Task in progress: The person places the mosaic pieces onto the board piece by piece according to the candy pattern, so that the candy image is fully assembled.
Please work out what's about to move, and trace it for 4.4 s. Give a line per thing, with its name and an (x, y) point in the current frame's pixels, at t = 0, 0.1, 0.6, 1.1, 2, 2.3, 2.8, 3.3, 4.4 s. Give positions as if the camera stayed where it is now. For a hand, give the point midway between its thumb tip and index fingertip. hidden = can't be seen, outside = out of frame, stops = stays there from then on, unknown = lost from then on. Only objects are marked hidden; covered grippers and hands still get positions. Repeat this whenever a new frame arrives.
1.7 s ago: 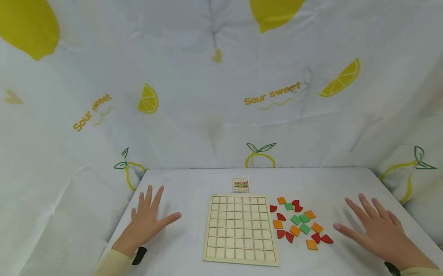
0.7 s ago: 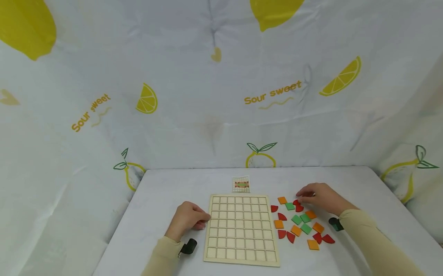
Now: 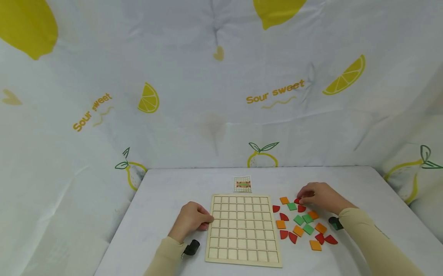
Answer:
red quarter-circle tile: (298, 201) (297, 201) (298, 200) (301, 200) (268, 213) (268, 215) stops
right hand: (305, 202) (305, 202) (305, 203) (307, 203) (274, 217) (273, 218) (272, 219) (276, 217) (323, 215)

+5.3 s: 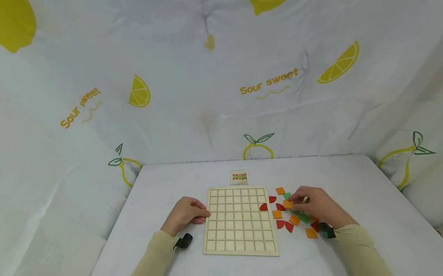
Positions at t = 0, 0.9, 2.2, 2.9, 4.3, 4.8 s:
orange square tile: (288, 204) (264, 215) stops
red quarter-circle tile: (289, 227) (289, 227) (289, 227) (289, 227) (290, 226) (273, 219)
right hand: (295, 206) (271, 217) (271, 218) (292, 226) (297, 231) (279, 224)

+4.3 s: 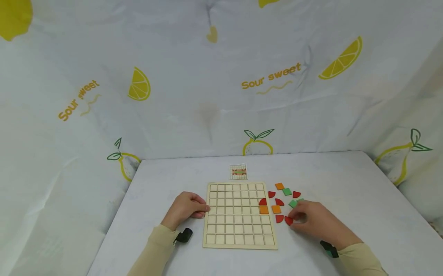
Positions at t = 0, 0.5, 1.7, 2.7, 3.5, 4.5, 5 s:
red quarter-circle tile: (289, 221) (272, 214) (265, 218) stops
red quarter-circle tile: (279, 202) (279, 202) (279, 202) (279, 202) (279, 202) (278, 200) (272, 197)
right hand: (296, 225) (278, 218) (272, 221) (296, 202) (308, 200) (283, 204) (276, 200)

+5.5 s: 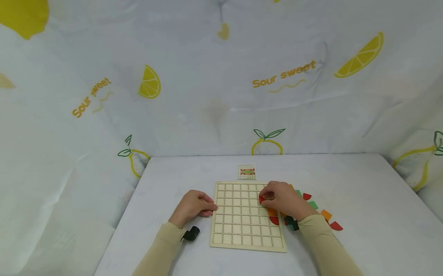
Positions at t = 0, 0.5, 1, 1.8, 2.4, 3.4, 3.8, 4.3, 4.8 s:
green square tile: hidden hidden hidden hidden (313, 205) (284, 203) (269, 207) (263, 211) (263, 211)
right hand: (266, 202) (266, 204) (266, 205) (305, 198) (321, 207) (291, 206) (276, 210) (269, 212) (270, 213)

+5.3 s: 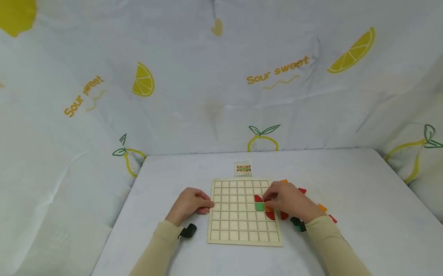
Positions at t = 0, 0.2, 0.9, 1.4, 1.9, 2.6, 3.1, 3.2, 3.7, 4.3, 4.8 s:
red quarter-circle tile: (284, 215) (284, 215) (284, 215) (284, 216) (283, 217) (282, 213) (264, 213) (263, 214) stops
right hand: (271, 204) (279, 199) (292, 213) (291, 218) (288, 221) (286, 217) (268, 217) (266, 218) (266, 218) (287, 199) (314, 208)

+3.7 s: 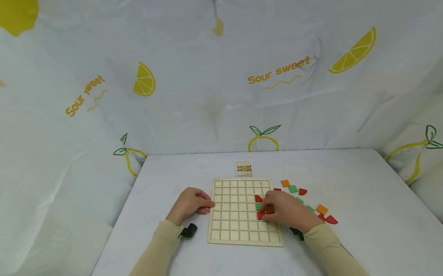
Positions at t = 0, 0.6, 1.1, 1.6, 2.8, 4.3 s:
green square tile: hidden hidden (309, 210) (308, 208) (271, 198) (251, 207)
right hand: (266, 218) (288, 200) (314, 208) (314, 212) (276, 200) (257, 207)

